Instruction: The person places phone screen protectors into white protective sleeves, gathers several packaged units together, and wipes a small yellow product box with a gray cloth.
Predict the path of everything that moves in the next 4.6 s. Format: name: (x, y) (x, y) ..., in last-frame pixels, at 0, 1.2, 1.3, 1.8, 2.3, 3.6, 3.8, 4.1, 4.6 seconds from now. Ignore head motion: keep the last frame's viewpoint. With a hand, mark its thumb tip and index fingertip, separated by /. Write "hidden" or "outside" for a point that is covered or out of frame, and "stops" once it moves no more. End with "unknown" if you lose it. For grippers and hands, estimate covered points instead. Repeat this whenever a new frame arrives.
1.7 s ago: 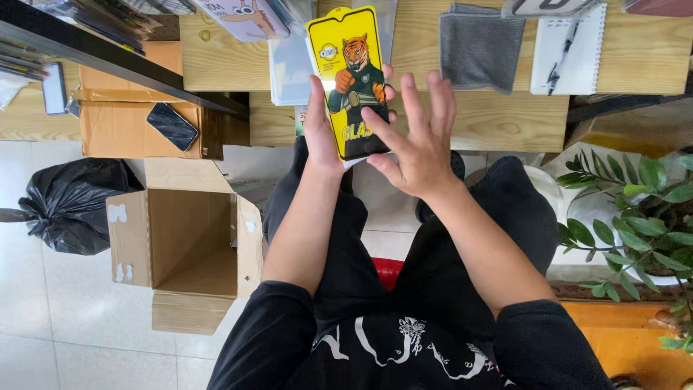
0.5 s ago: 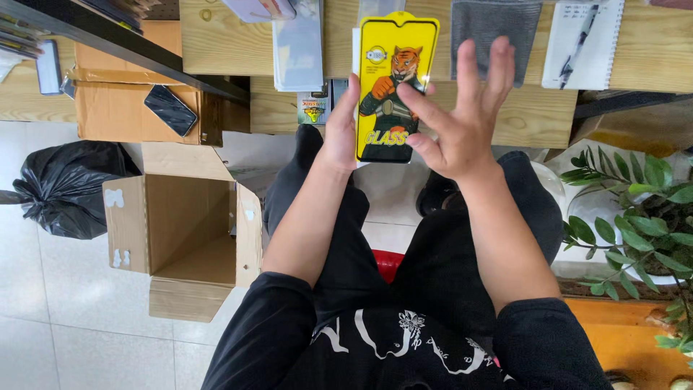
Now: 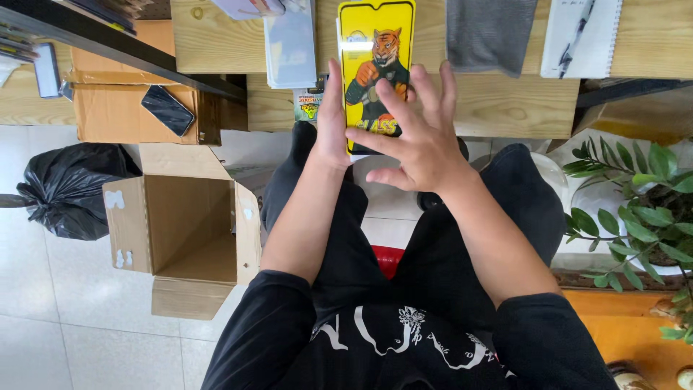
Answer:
yellow tiger-print screen protector: (375, 74) (416, 111) (418, 110) (404, 101) (411, 107) (348, 68) (350, 70) (357, 72) (394, 91)
white protective sleeve: hidden (397, 75) (399, 76) (374, 65) (389, 71) (333, 150) (338, 153) (339, 155) (356, 165)
left hand: (332, 62)/(397, 58) (385, 97)/(431, 105) (388, 97)/(433, 102) (364, 91)/(421, 91) (380, 96)/(426, 90) (307, 53)/(371, 37) (308, 57)/(372, 39) (315, 59)/(379, 46) (350, 75)/(413, 74)
right hand: (369, 183)/(344, 131) (428, 121)/(434, 41) (423, 124)/(435, 43) (450, 106)/(468, 29) (438, 112)/(450, 35) (366, 189)/(342, 146) (385, 170)/(365, 121) (376, 186)/(352, 135) (422, 142)/(415, 75)

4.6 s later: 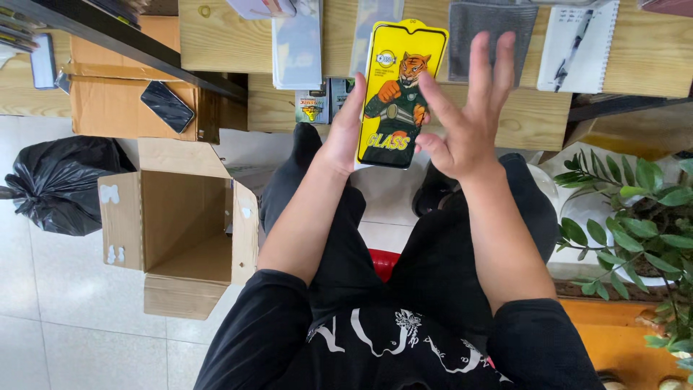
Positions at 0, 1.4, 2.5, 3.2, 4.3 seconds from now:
yellow tiger-print screen protector: (400, 94) (445, 139) (441, 107) (397, 103) (428, 78)
white protective sleeve: (360, 165) (393, 193) (422, 126) (394, 113) (421, 88)
left hand: (359, 76)/(419, 79) (416, 111)/(467, 136) (411, 103)/(458, 107) (368, 74)/(423, 74) (424, 110)/(434, 65)
right hand: (426, 144)/(422, 79) (494, 135)/(460, 51) (491, 61)/(481, 27) (411, 122)/(403, 72) (429, 94)/(456, 49)

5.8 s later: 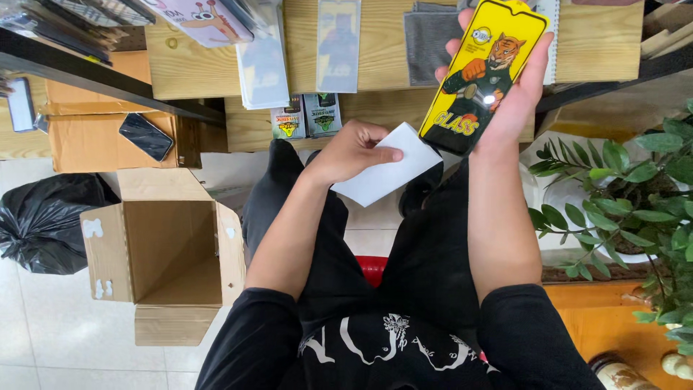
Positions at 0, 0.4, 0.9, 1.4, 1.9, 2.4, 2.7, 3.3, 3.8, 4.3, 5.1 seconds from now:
yellow tiger-print screen protector: (484, 76) (453, 83) (404, 107) (356, 87) (374, 94) (379, 101) (376, 96) (378, 111) (380, 100) (367, 96) (377, 109)
white protective sleeve: (388, 166) (406, 179) (396, 150) (356, 87) (374, 94) (379, 101) (376, 96) (378, 111) (380, 100) (367, 96) (377, 109)
left hand: (402, 156)/(398, 159) (410, 155)/(422, 148) (392, 126)/(400, 124) (336, 86)/(332, 73) (341, 89)/(324, 92) (356, 105)/(339, 108) (361, 101)/(338, 107) (349, 113)/(341, 93) (352, 102)/(345, 82) (353, 97)/(324, 98) (350, 110)/(339, 98)
right hand: (547, 41)/(497, 6) (509, 44)/(484, 1) (441, 78)/(409, 57) (372, 124)/(381, 112) (412, 86)/(414, 93) (402, 92)/(425, 90) (392, 91)/(424, 93) (406, 108)/(409, 92) (404, 95)/(403, 89) (392, 93)/(406, 90) (404, 110)/(408, 92)

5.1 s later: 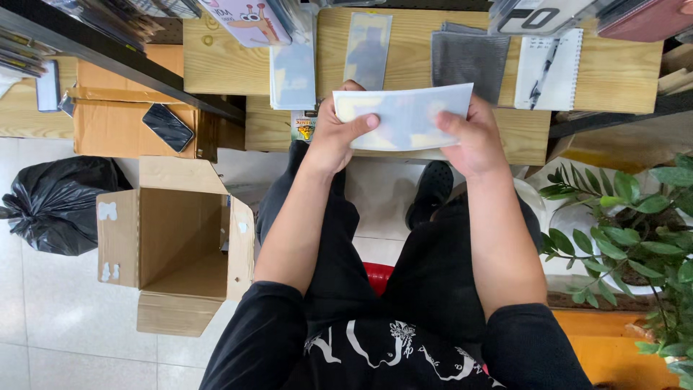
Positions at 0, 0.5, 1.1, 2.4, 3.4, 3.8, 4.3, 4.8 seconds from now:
yellow tiger-print screen protector: (403, 118) (402, 83) (401, 125) (367, 91) hidden hidden hidden hidden
white protective sleeve: (403, 118) (401, 83) (398, 128) (366, 94) (298, 71) stops
yellow tiger-print screen protector: (368, 54) (368, 54) (368, 54) (368, 54) (377, 46) (382, 67) (471, 108) (495, 118)
white protective sleeve: (368, 54) (368, 54) (368, 54) (368, 54) (377, 46) (382, 67) (470, 111) (494, 125)
left hand: (377, 117)/(366, 104) (391, 109)/(383, 85) (389, 113)/(395, 105) (382, 123)/(360, 86) (381, 89)/(352, 57) (378, 104)/(361, 87) (416, 151)/(424, 129) (416, 153)/(448, 143)
right hand: (430, 121)/(435, 104) (429, 90)/(431, 89) (420, 97)/(421, 74) (390, 111)/(387, 101) (396, 107)/(396, 100) (404, 104)/(402, 96) (464, 63)/(457, 57) (453, 81)/(450, 83)

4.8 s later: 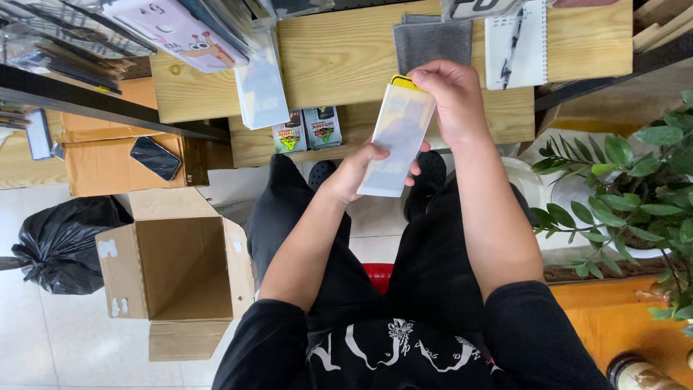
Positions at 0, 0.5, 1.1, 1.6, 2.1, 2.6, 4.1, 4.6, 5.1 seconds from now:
yellow tiger-print screen protector: (398, 132) (430, 122) (456, 105) (378, 143) (335, 118) (304, 117) (303, 122) (290, 115) (272, 109)
white protective sleeve: (396, 141) (408, 168) (399, 184) (361, 209) (336, 186) (306, 186) (303, 185) (289, 179) (281, 176)
left hand: (387, 153)/(419, 137) (380, 169)/(430, 167) (378, 153)/(436, 163) (356, 137)/(411, 132) (319, 115)/(369, 108) (291, 107)/(355, 96) (293, 108)/(349, 99) (277, 101)/(329, 84) (261, 98)/(315, 74)
right hand: (414, 75)/(411, 77) (471, 100)/(416, 55) (529, 57)/(461, 25) (443, 89)/(405, 54) (370, 165)/(345, 118) (367, 179)/(351, 127) (361, 182)/(338, 132) (350, 198)/(325, 156) (352, 186)/(331, 145)

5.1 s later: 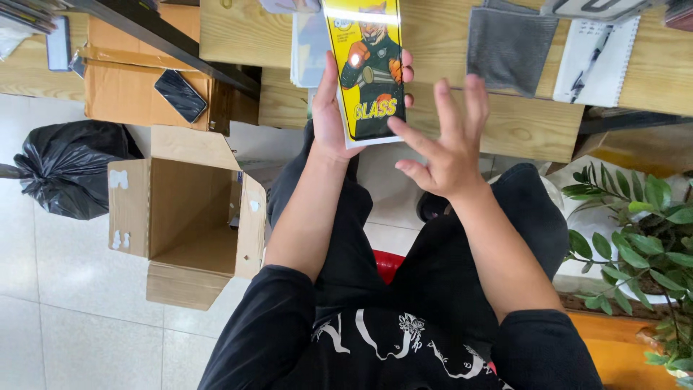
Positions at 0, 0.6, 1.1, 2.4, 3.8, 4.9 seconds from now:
yellow tiger-print screen protector: (368, 65) (368, 68) (381, 75) (424, 100) (389, 74) (436, 117)
white protective sleeve: (357, 142) (359, 144) (361, 144) (402, 67) (358, 41) (421, 96)
left hand: (330, 54)/(392, 40) (329, 57)/(393, 41) (342, 63)/(404, 47) (391, 85)/(438, 91) (353, 59)/(410, 49) (418, 106)/(448, 93)
right hand: (402, 169)/(390, 121) (384, 165)/(384, 116) (381, 184)/(364, 142) (416, 159)/(392, 100) (369, 195)/(350, 147) (429, 142)/(435, 67)

